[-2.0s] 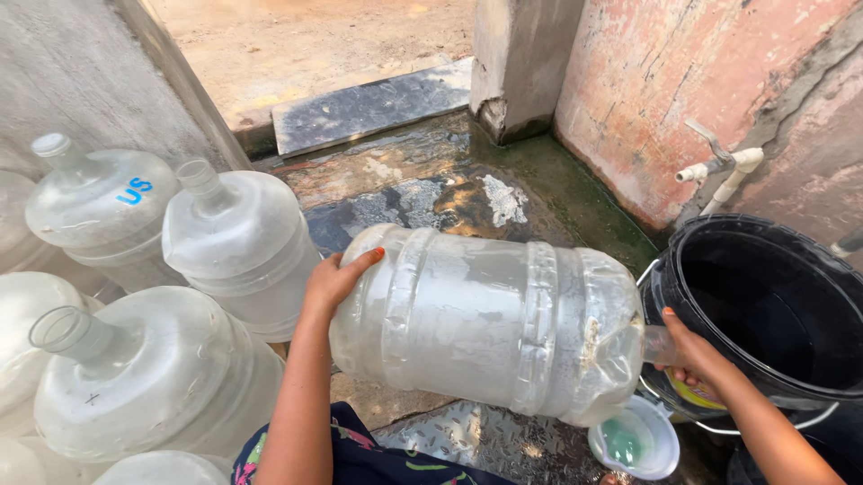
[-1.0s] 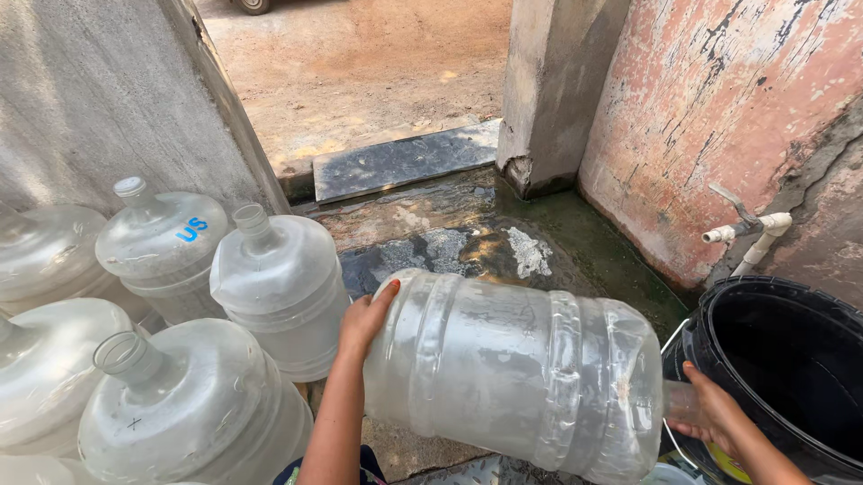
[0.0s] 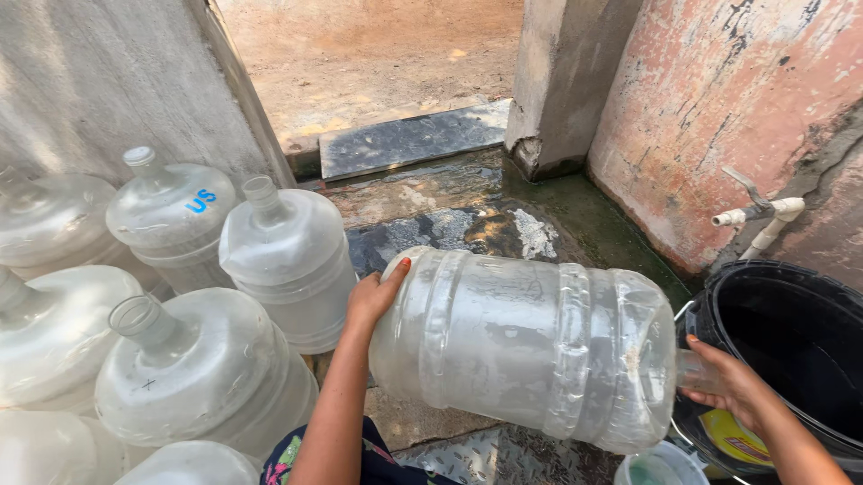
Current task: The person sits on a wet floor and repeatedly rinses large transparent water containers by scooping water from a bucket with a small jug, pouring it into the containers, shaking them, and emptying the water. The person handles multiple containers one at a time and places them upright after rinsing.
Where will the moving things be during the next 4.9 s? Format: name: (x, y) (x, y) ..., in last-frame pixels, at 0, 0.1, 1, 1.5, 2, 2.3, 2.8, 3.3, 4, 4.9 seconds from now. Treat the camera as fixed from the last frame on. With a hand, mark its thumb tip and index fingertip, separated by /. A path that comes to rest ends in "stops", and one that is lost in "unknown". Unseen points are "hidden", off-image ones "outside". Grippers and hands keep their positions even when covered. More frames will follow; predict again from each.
large transparent water container: (523, 346) (515, 343) (510, 343) (514, 327) (523, 329) (523, 338) (506, 341) (499, 339) (544, 265) (522, 327)
left hand: (404, 262)/(374, 277) (402, 261)/(374, 277) (397, 261)/(370, 274) (395, 254)/(370, 270) (396, 255)/(364, 265) (399, 256)/(366, 266) (400, 259)/(367, 270) (399, 260)/(364, 275) (338, 221)/(362, 216) (379, 241)/(374, 263)
right hand: (690, 339)/(676, 365) (687, 344)/(675, 369) (676, 338)/(672, 369) (683, 323)/(680, 347) (698, 327)/(689, 349) (707, 334)/(689, 360) (699, 342)/(671, 376) (680, 342)/(659, 380) (760, 302)/(719, 296) (715, 332)/(685, 355)

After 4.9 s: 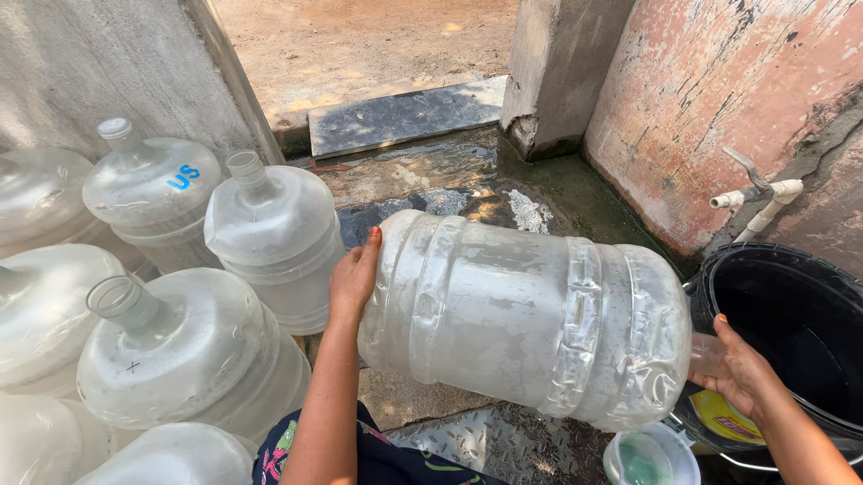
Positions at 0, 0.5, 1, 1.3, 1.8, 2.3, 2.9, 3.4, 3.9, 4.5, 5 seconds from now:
large transparent water container: (525, 317) (523, 317) (515, 329) (512, 331) (499, 335) (525, 268) (514, 275) (515, 309) (506, 327) (510, 334) (509, 335)
left hand: (376, 231)/(372, 254) (378, 234)/(372, 257) (377, 242)/(368, 268) (395, 250)/(356, 261) (395, 259)/(353, 266) (328, 229)/(349, 228) (320, 228)/(342, 221) (348, 233)/(350, 241) (372, 247)/(359, 258) (377, 250)/(366, 266) (378, 251)/(366, 268)
right hand: (720, 317)/(688, 341) (718, 320)/(688, 340) (702, 329)/(677, 358) (694, 332)/(670, 360) (673, 336)/(655, 361) (766, 295)/(726, 291) (719, 297)/(697, 309) (708, 303)/(676, 327) (690, 320)/(664, 347) (692, 321)/(666, 352) (687, 324)/(664, 356)

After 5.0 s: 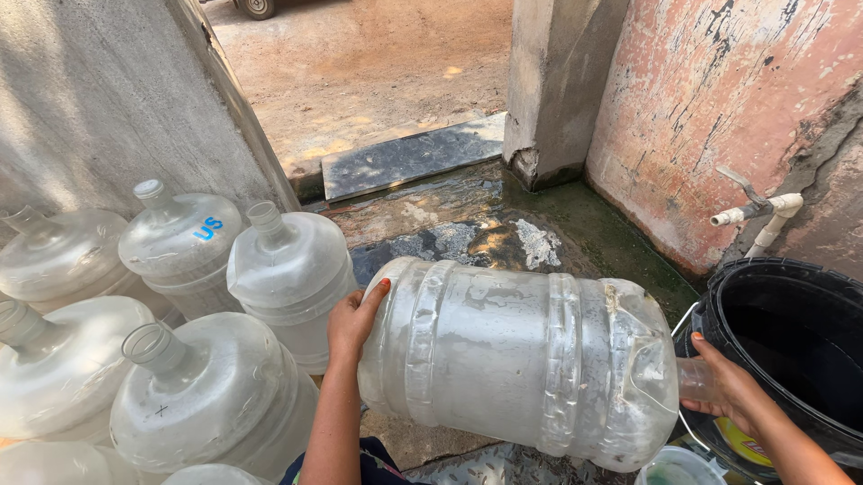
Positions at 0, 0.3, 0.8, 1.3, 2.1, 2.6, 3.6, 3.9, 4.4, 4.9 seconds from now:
right hand: (697, 338)/(679, 372) (695, 339)/(678, 373) (695, 341)/(680, 373) (689, 339)/(672, 370) (678, 347)/(667, 372) (676, 345)/(665, 371) (702, 326)/(676, 355) (715, 330)/(680, 363) (708, 330)/(682, 358) (709, 333)/(682, 363)

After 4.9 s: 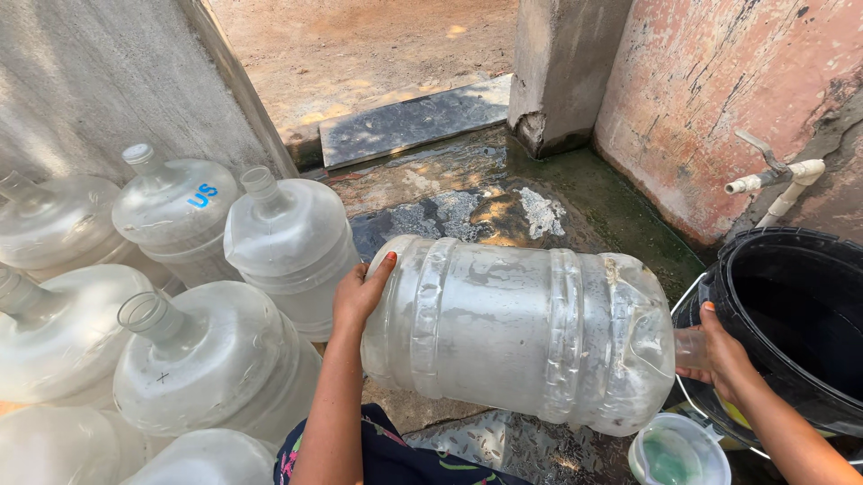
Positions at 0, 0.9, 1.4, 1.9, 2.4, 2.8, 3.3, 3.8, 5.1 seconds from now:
large transparent water container: (519, 331) (508, 334) (514, 335) (509, 336) (540, 242) (518, 308) (533, 248) (535, 240) (523, 320)
left hand: (390, 258)/(368, 269) (394, 260)/(368, 269) (395, 261)/(364, 264) (392, 261)/(359, 263) (296, 234)/(333, 218) (381, 243)/(381, 251) (363, 229)/(381, 218) (298, 239)/(345, 230) (384, 248)/(375, 268)
right hand: (707, 307)/(678, 336) (699, 312)/(671, 342) (686, 316)/(666, 352) (677, 318)/(659, 360) (775, 272)/(746, 262) (696, 309)/(672, 336) (732, 269)/(698, 277) (743, 277)/(733, 280) (706, 303)/(688, 326)

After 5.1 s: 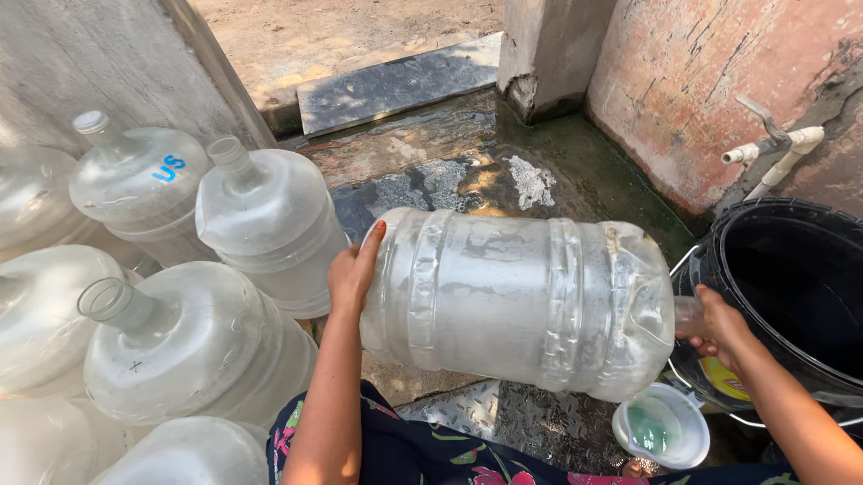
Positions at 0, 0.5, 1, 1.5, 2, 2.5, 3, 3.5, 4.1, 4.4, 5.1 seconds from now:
large transparent water container: (518, 302) (518, 237) (502, 203) (511, 280) (512, 254) (518, 263) (538, 260) (514, 294) (508, 300) (507, 276) (492, 281)
left hand: (373, 228)/(364, 248) (345, 216)/(352, 206) (288, 216)/(333, 204) (374, 223)/(365, 241) (357, 219)/(344, 232) (380, 224)/(357, 243) (398, 225)/(379, 244) (393, 237)/(365, 263) (395, 245)/(365, 269) (390, 232)/(369, 245) (384, 220)/(355, 225)
right hand: (705, 284)/(685, 307) (778, 245)/(708, 261) outside/(774, 212) (773, 242)/(686, 268) outside/(739, 210) (853, 247)/(796, 212) (820, 253)/(819, 217) (792, 244)/(719, 246) (717, 263)/(695, 278) (717, 254)/(708, 261) (679, 293)/(660, 310)

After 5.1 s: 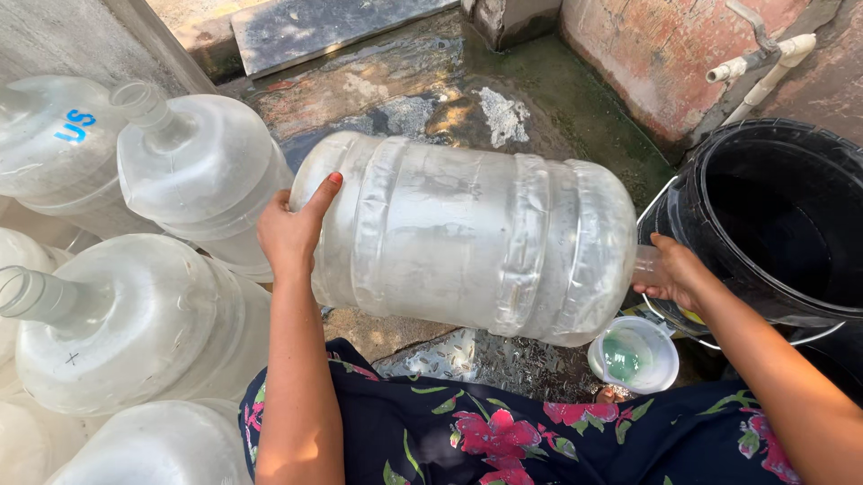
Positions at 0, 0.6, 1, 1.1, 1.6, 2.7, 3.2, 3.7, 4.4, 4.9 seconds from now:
large transparent water container: (464, 236) (487, 189) (515, 159) (515, 141) (485, 276) (484, 138) (510, 221) (559, 105) (667, 91) (646, 83)
left hand: (334, 178)/(304, 185) (328, 167)/(303, 162) (245, 181)/(269, 165) (182, 179)/(239, 167) (362, 211)/(322, 234) (245, 160)/(221, 118) (545, 215)/(475, 70) (632, 131)/outside (582, 219)/(558, 176) (606, 188)/(585, 170)
right hand: (657, 231)/(637, 250) (685, 203)/(658, 209) (765, 187)/(741, 188) (793, 176)/(768, 175) (665, 235)/(646, 265) (763, 169)/(737, 166) (594, 227)/(583, 205) (493, 233)/(484, 213) (573, 185)/(557, 176) (607, 180)/(590, 174)

